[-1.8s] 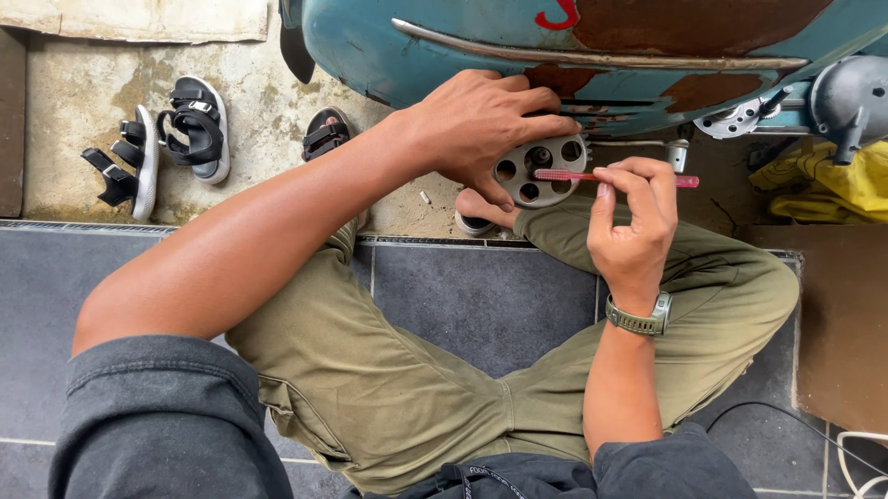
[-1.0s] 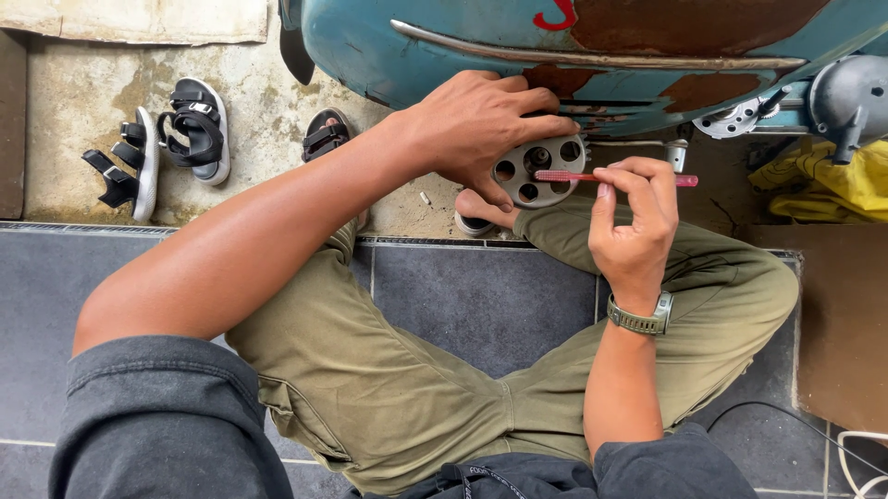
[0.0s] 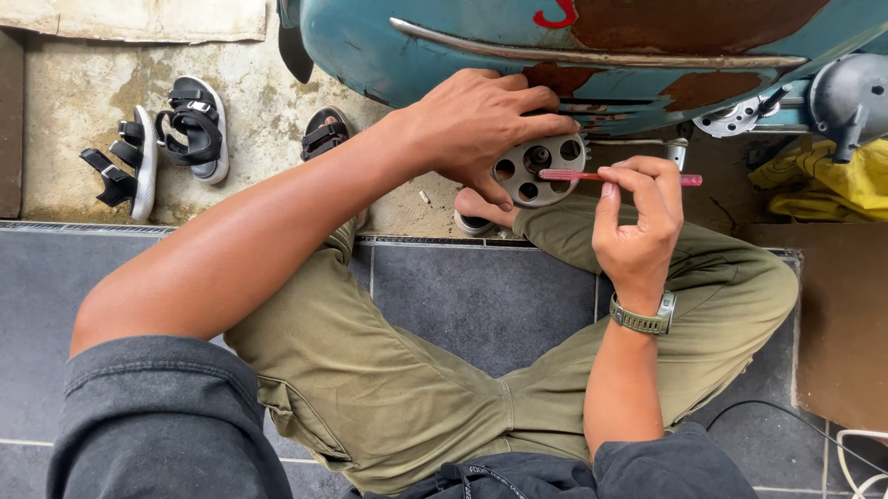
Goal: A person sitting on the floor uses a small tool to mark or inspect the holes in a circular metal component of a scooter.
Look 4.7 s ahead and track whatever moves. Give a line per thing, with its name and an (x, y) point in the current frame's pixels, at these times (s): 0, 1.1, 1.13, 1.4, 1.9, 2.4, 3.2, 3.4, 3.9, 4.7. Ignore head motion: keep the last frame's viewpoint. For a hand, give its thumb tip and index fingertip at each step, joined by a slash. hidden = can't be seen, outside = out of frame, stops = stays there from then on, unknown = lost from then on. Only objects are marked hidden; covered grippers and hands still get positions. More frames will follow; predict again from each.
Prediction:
red toothbrush: (620, 177) (625, 176) (627, 176) (623, 177) (630, 176) (619, 177) (619, 177) (624, 177) (622, 176) (635, 190)
left hand: (493, 198)/(569, 125) (495, 198)/(569, 123) (494, 198)/(569, 123) (494, 200)/(569, 123) (494, 199)/(568, 124) (495, 197)/(568, 122) (495, 197)/(569, 122) (495, 199)/(569, 123) (496, 199)/(571, 123) (510, 210)/(579, 137)
right hand: (607, 187)/(605, 172) (612, 186)/(609, 171) (613, 186)/(609, 171) (611, 186)/(608, 171) (614, 186)/(612, 171) (607, 186)/(603, 171) (606, 186)/(603, 171) (610, 186)/(607, 171) (609, 187)/(605, 170) (621, 200)/(619, 184)

